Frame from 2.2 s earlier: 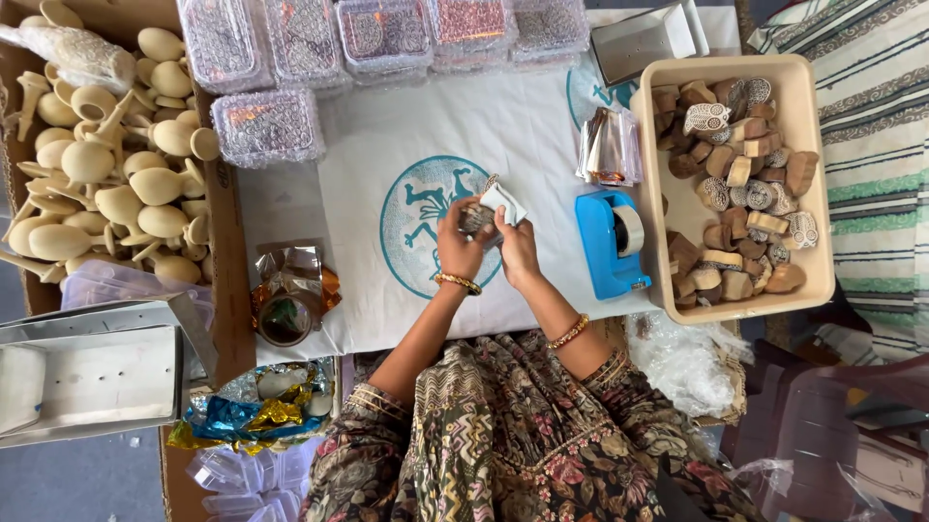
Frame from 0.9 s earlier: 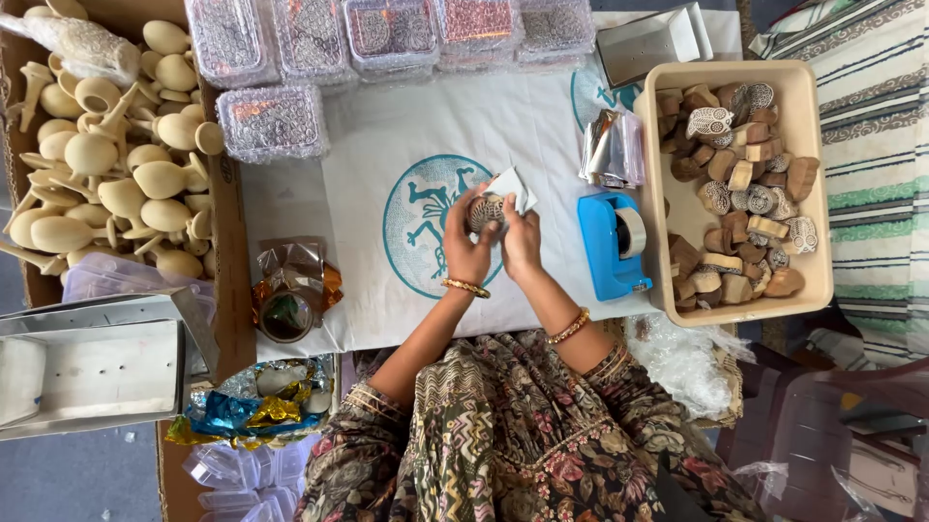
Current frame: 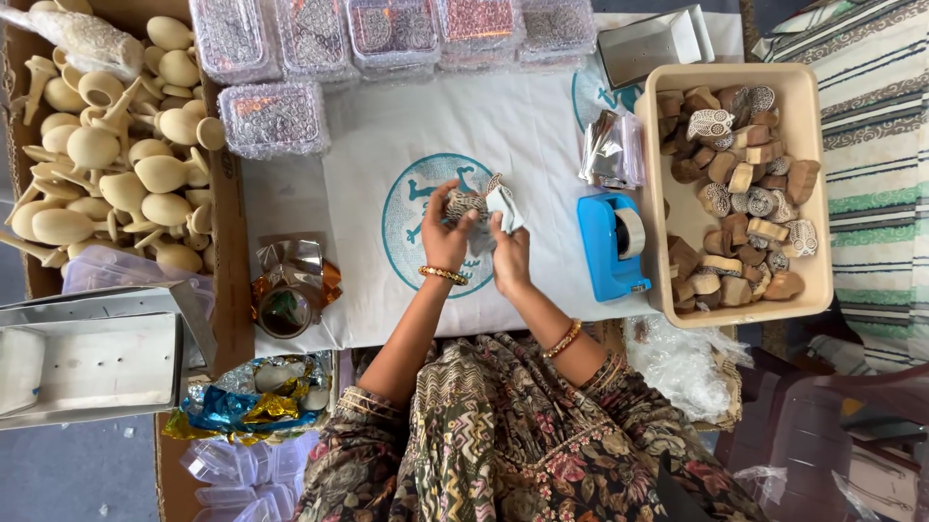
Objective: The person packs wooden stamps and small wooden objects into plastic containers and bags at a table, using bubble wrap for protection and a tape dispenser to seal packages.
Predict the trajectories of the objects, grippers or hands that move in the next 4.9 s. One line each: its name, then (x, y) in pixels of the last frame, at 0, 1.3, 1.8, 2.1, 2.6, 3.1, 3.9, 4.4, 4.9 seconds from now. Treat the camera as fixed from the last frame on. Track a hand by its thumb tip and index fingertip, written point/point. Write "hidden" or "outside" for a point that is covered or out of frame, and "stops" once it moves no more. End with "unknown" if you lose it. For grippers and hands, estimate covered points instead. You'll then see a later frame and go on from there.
carved wooden stamp with dark dotted pattern: (463, 204) (468, 216) (469, 214) (446, 200) (451, 207) (440, 206) (473, 205) (454, 198) (456, 183)
small folded white cloth: (504, 207) (510, 204) (496, 214) (486, 229) (487, 220) (478, 231) (502, 205) (488, 213) (486, 217)
left hand: (476, 213)/(458, 183) (472, 219)/(458, 200) (482, 222)/(464, 207) (452, 200)/(437, 188) (463, 197)/(453, 185) (427, 189)/(417, 176) (490, 210)/(476, 196) (461, 200)/(454, 188) (459, 188)/(455, 171)
right hand: (496, 211)/(488, 200) (505, 205)/(508, 197) (484, 218)/(487, 189) (479, 231)/(476, 205) (478, 227)/(469, 219) (477, 240)/(471, 234) (496, 218)/(482, 212) (486, 221)/(472, 217) (487, 229)/(474, 224)

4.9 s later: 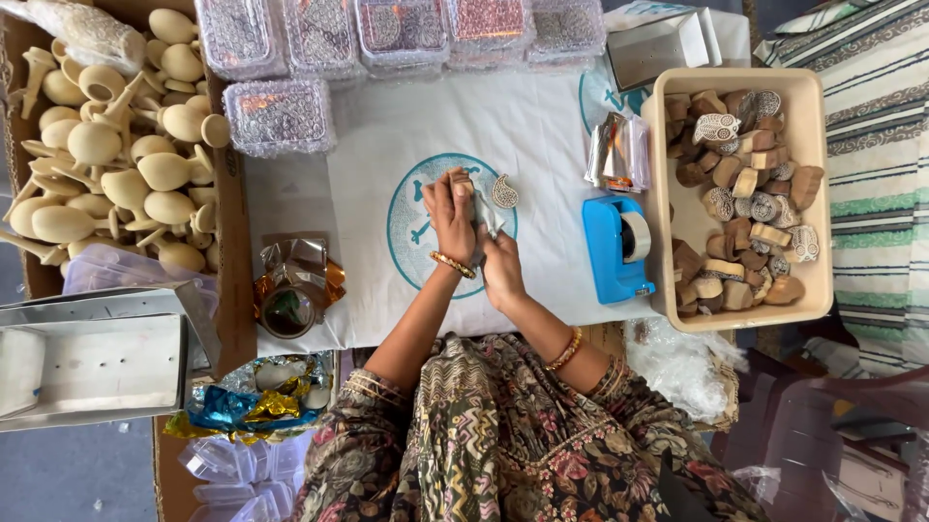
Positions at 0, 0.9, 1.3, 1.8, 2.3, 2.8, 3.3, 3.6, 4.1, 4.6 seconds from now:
carved wooden stamp with dark dotted pattern: (457, 181) (470, 200) (463, 202) (455, 205) (447, 207) (480, 225) (450, 207) (456, 209) (462, 192) (470, 189)
small folded white cloth: (486, 216) (464, 240) (462, 232) (454, 225) (510, 214) (497, 207) (494, 222) (523, 223) (534, 213) (536, 207)
left hand: (460, 187)/(456, 169) (446, 199)/(475, 202) (450, 203)/(478, 196) (449, 208)/(474, 194) (459, 223)/(454, 198) (466, 215)/(481, 211) (430, 197)/(448, 201) (445, 190)/(446, 192) (455, 197)/(444, 169) (465, 207)/(462, 165)
right hand: (487, 228)/(474, 223) (471, 241)/(459, 208) (466, 243)/(448, 213) (461, 233)/(446, 200) (512, 220)/(512, 213) (497, 215)/(489, 215) (493, 228)/(487, 230) (538, 232)/(524, 210) (513, 227)/(514, 199) (504, 208)/(509, 174)

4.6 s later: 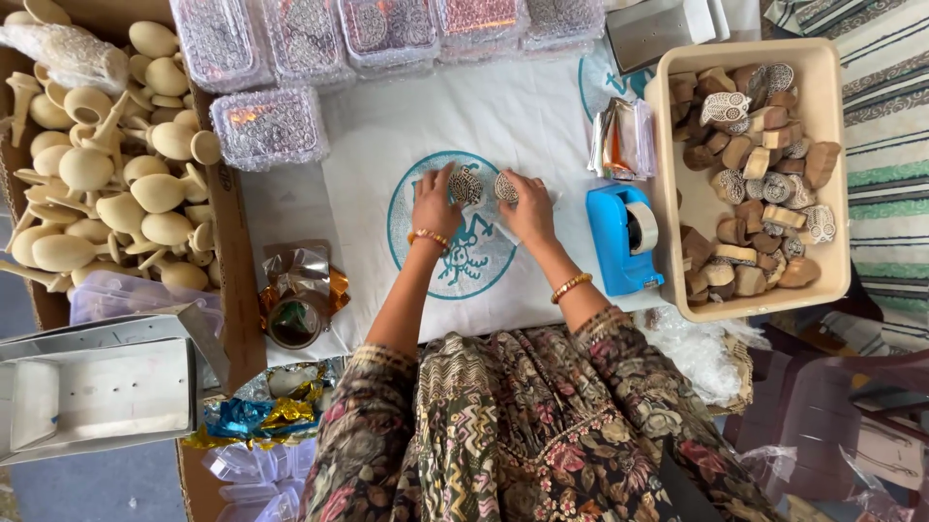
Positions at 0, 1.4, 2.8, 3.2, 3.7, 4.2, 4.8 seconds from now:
paisley wooden stamp: (505, 188) (450, 199) (446, 189) (445, 202) stops
left hand: (459, 205)/(453, 163) (451, 217)/(446, 173) (443, 214)/(445, 188) (457, 257)/(445, 227) (448, 285)/(433, 262) (391, 343)/(367, 337) (377, 441)/(362, 448)
right hand: (499, 205)/(503, 169) (472, 208)/(469, 164) (471, 218)/(480, 175) (499, 235)/(509, 200) (502, 225)/(507, 206) (496, 241)/(497, 219) (498, 252)/(499, 223)

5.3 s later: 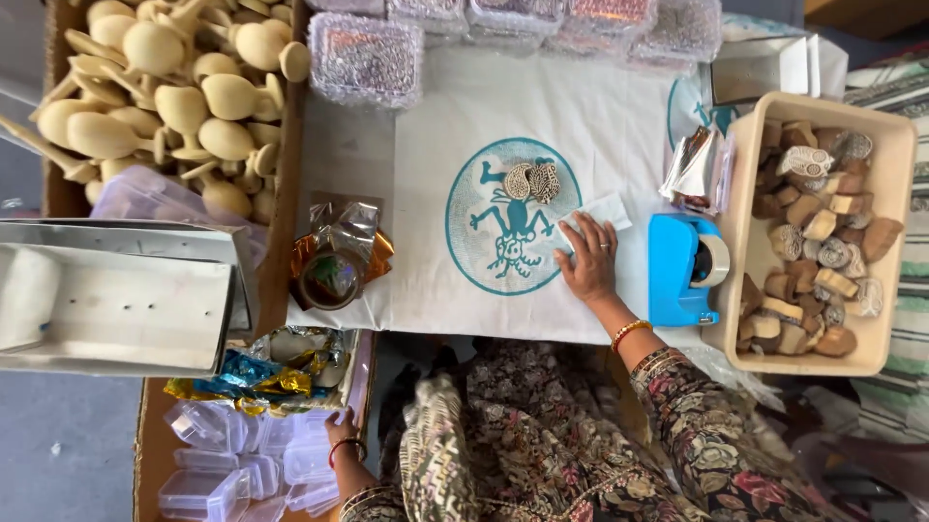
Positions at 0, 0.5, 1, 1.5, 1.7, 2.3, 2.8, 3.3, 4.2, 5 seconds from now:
clear plastic hinged container: hidden hidden hidden hidden hidden hidden hidden hidden (235, 492) (493, 288)
left hand: (353, 399)/(335, 407) (343, 420)/(330, 420) (334, 440)/(319, 432) (358, 395)/(350, 402) (353, 389)/(345, 389) (355, 393)/(344, 394) (346, 398)/(341, 408) (340, 413)/(321, 411) outside (450, 282)/(421, 272)
right hand: (555, 249)/(563, 223) (562, 253)/(570, 228) (562, 254)/(569, 229) (563, 254)/(571, 228) (562, 253)/(569, 229) (561, 255)/(567, 231) (561, 258)/(567, 233) (560, 258)/(567, 233) (563, 249)/(571, 223) (519, 205)/(513, 168)

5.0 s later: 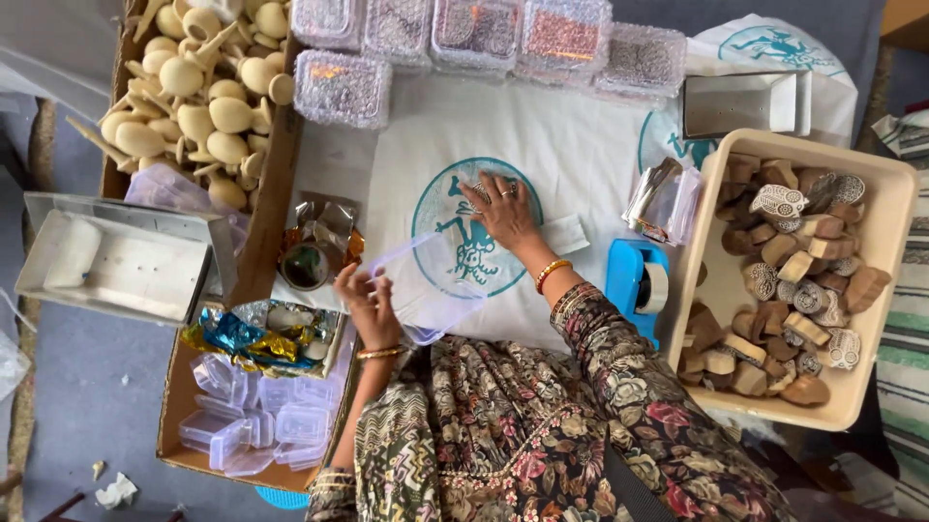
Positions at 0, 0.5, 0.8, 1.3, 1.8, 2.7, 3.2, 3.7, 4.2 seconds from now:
carved wooden stamp with dark dotted pattern: (504, 188) (547, 179) (574, 173) (580, 168) stops
small folded white cloth: (560, 236) (560, 236) (560, 236) (522, 259) (526, 263) (483, 191) (472, 197) (440, 216) (454, 216)
clear plastic hinged container: (421, 287) (448, 232) (464, 210) (471, 212) (478, 241) (480, 237) (479, 224) (480, 219) (484, 217)
left hand: (381, 277)/(356, 266) (413, 238)/(387, 227) (440, 222)/(419, 209) (455, 220)/(455, 181) (448, 244)/(446, 236) (457, 248)/(462, 220) (456, 249)/(466, 223) (458, 253)/(468, 235) (456, 252)/(468, 233)
right hand: (470, 216)/(459, 183) (534, 197)/(528, 161) (545, 194)/(551, 152) (515, 267)/(529, 240) (527, 278)/(526, 253) (493, 196)/(491, 184) (487, 195)/(479, 191) (468, 207)/(458, 204) (475, 218)/(465, 210)

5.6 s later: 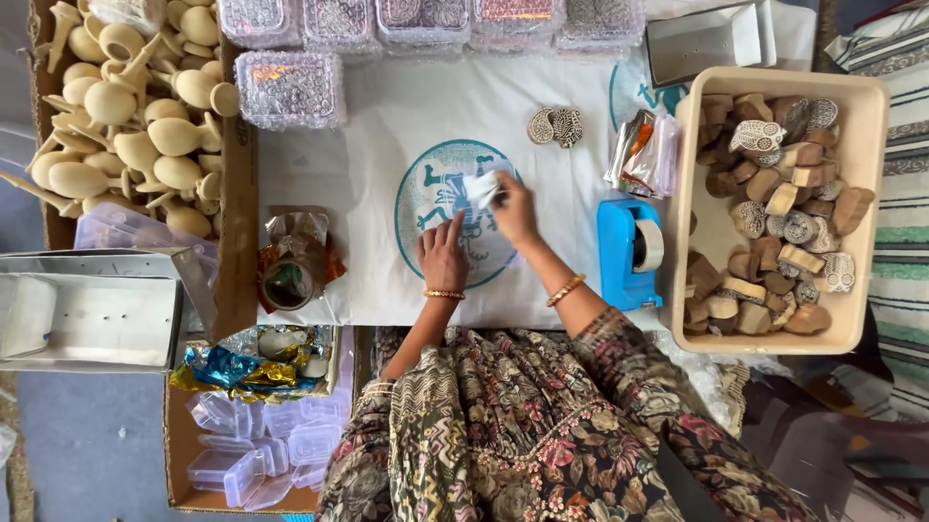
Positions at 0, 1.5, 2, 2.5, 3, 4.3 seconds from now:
small folded white cloth: (482, 188) (505, 212) hidden hidden hidden hidden
left hand: (453, 242)/(461, 213) (466, 246)/(448, 209) (468, 254)/(460, 210) (481, 263)/(467, 215) stops
right hand: (486, 198)/(482, 184) (507, 223)/(508, 215) (467, 251)/(465, 226) (505, 221)/(504, 217) (470, 245)/(464, 242) (478, 245)/(471, 245)

